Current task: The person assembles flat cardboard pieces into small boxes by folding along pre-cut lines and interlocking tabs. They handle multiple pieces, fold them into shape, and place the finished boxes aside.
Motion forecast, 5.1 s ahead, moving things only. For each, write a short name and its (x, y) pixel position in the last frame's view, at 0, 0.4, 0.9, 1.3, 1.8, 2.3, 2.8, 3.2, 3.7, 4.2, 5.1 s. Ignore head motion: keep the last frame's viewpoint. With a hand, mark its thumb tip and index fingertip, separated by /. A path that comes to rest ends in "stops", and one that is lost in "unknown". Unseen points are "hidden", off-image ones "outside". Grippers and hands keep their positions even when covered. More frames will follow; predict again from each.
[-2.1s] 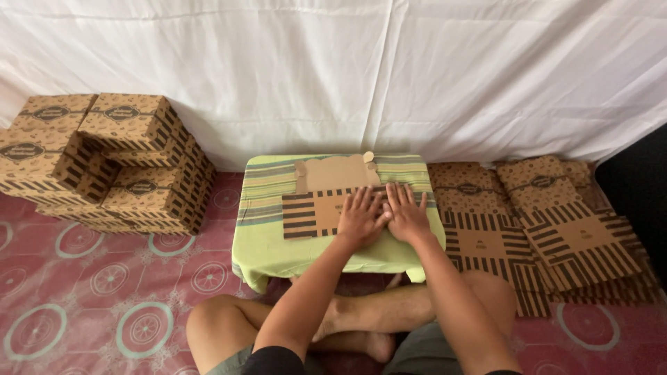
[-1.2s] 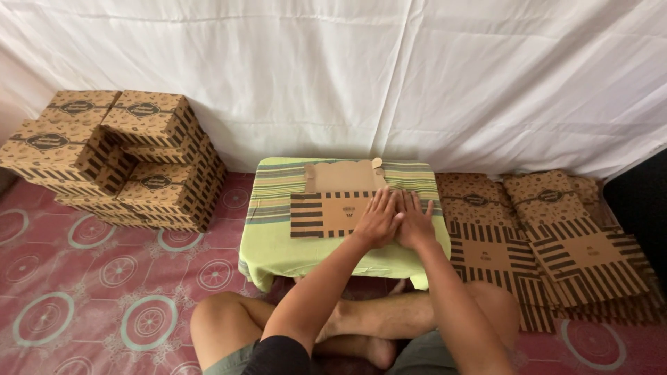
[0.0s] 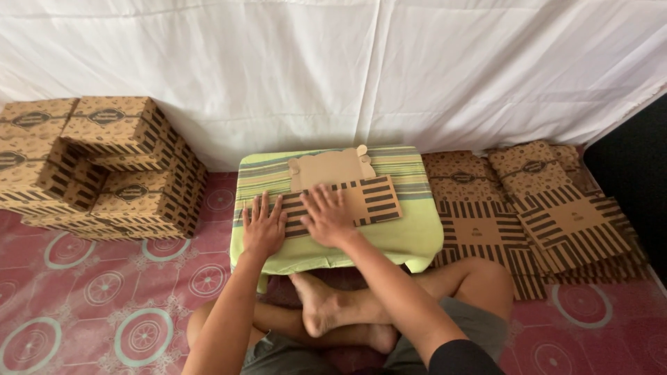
flat printed cardboard box blank: (327, 195) (335, 193) (327, 193) (331, 194) (335, 193) (335, 194) (336, 194) (332, 195) (333, 196) (334, 196) (369, 159)
left hand: (285, 213)/(281, 196) (287, 214)/(282, 197) (285, 215)/(282, 198) (286, 214)/(281, 197) (304, 205)/(296, 178) (402, 200)/(390, 179) (336, 205)/(329, 188) (296, 212)/(288, 195) (296, 213)/(289, 196) (296, 213)/(287, 196) (264, 208)/(258, 199)
right hand: (299, 216)/(301, 196) (380, 196)/(392, 179) (282, 223)/(288, 199) (339, 206)/(344, 186) (380, 197)/(391, 181) (387, 214)/(390, 181) (382, 199)/(391, 181) (345, 186)/(364, 168) (308, 213)/(311, 192) (361, 200)/(374, 180) (409, 180)/(413, 184)

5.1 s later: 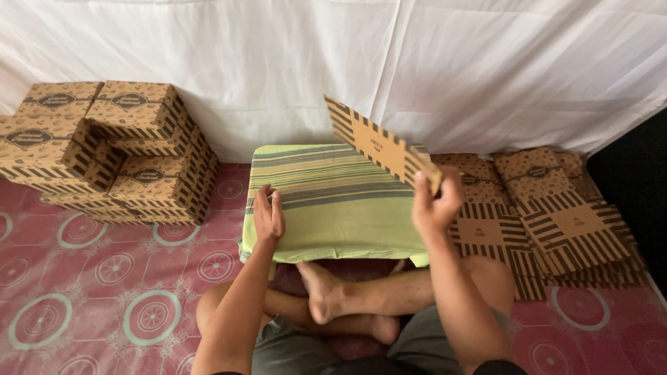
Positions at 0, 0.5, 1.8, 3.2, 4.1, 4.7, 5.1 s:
flat printed cardboard box blank: (381, 148) (377, 207) (354, 200) stops
left hand: (276, 194)/(270, 185) (319, 220)/(310, 186) (331, 201)/(327, 181) (364, 204)/(350, 174) (358, 195)/(350, 174) (356, 194)/(345, 172) (357, 195)/(345, 172)
right hand: (419, 169)/(422, 173) (352, 237)/(360, 219) (331, 236)/(336, 211) (353, 217)/(373, 196) (359, 236)/(379, 207) (350, 185)/(373, 165) (356, 216)/(379, 193)

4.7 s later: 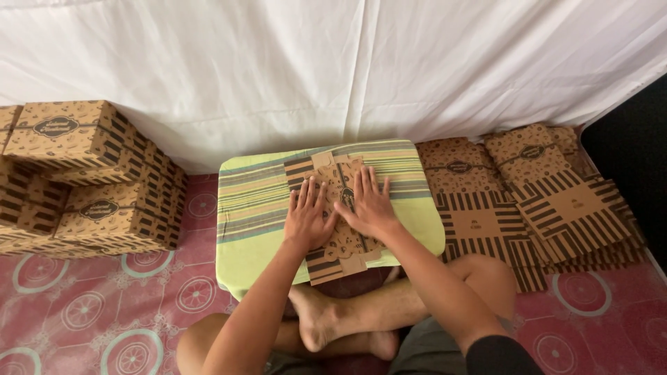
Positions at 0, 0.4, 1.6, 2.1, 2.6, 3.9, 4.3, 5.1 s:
right hand: (332, 203)/(356, 174) (342, 240)/(365, 206) (329, 194)/(353, 168) (341, 250)/(364, 215) (325, 190)/(348, 162) (338, 235)/(365, 201) (333, 220)/(358, 188) (337, 262)/(367, 223)

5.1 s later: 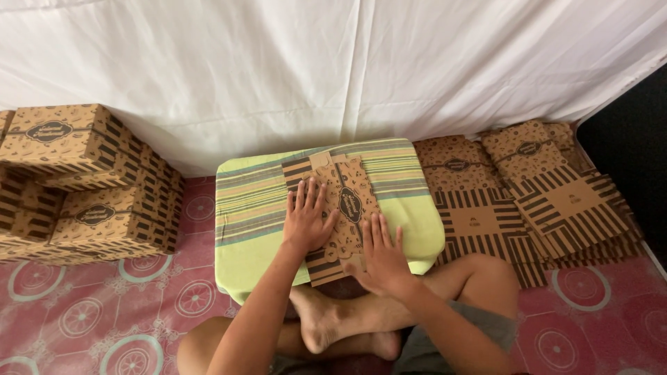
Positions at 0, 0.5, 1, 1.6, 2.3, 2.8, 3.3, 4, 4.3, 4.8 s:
right hand: (337, 263)/(366, 223) (322, 192)/(345, 165) (330, 246)/(356, 208) (325, 226)/(346, 192) (317, 185)/(340, 157) (338, 257)/(356, 217) (320, 187)/(339, 161) (327, 205)/(345, 174) (320, 195)/(340, 166) (337, 276)/(359, 229)

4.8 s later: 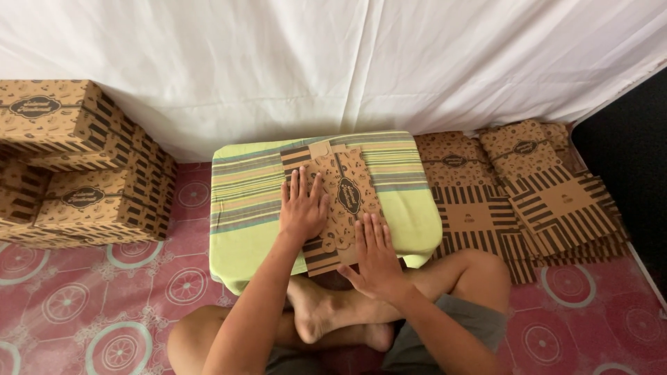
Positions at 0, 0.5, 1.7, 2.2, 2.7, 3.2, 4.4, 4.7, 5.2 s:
left hand: (328, 194)/(319, 174) (328, 195)/(320, 175) (319, 196)/(312, 174) (316, 197)/(309, 175) (307, 194)/(305, 175) (309, 198)/(315, 186) stops
right hand: (334, 268)/(357, 222) (319, 179)/(340, 150) (315, 203)/(333, 170) (312, 192)/(337, 163) (309, 259)/(308, 211) (345, 258)/(358, 218) (339, 229)/(368, 196) (303, 232)/(331, 194) (325, 200)/(354, 172)

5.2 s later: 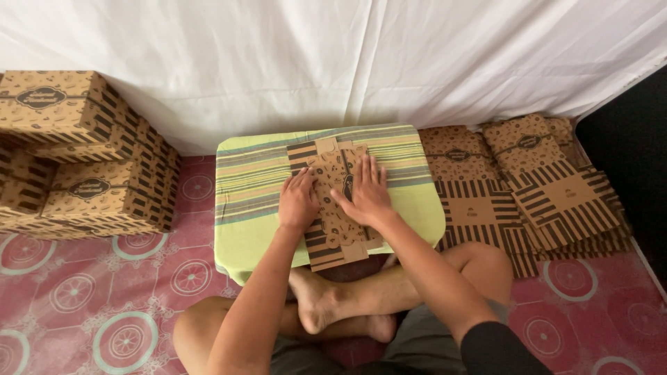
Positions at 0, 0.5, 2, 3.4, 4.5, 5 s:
flat printed cardboard box blank: (336, 200) (337, 201) (342, 197) (360, 194) stops
left hand: (310, 186)/(316, 178) (306, 186)/(298, 161) (320, 219)/(320, 191) (292, 252)/(272, 230) (276, 222)/(274, 214) (275, 219)/(274, 213)
right hand: (329, 190)/(357, 162) (308, 238)/(312, 196) (391, 228)/(414, 206) (354, 246)/(361, 223) (291, 264)/(333, 210) (242, 318)/(264, 245)

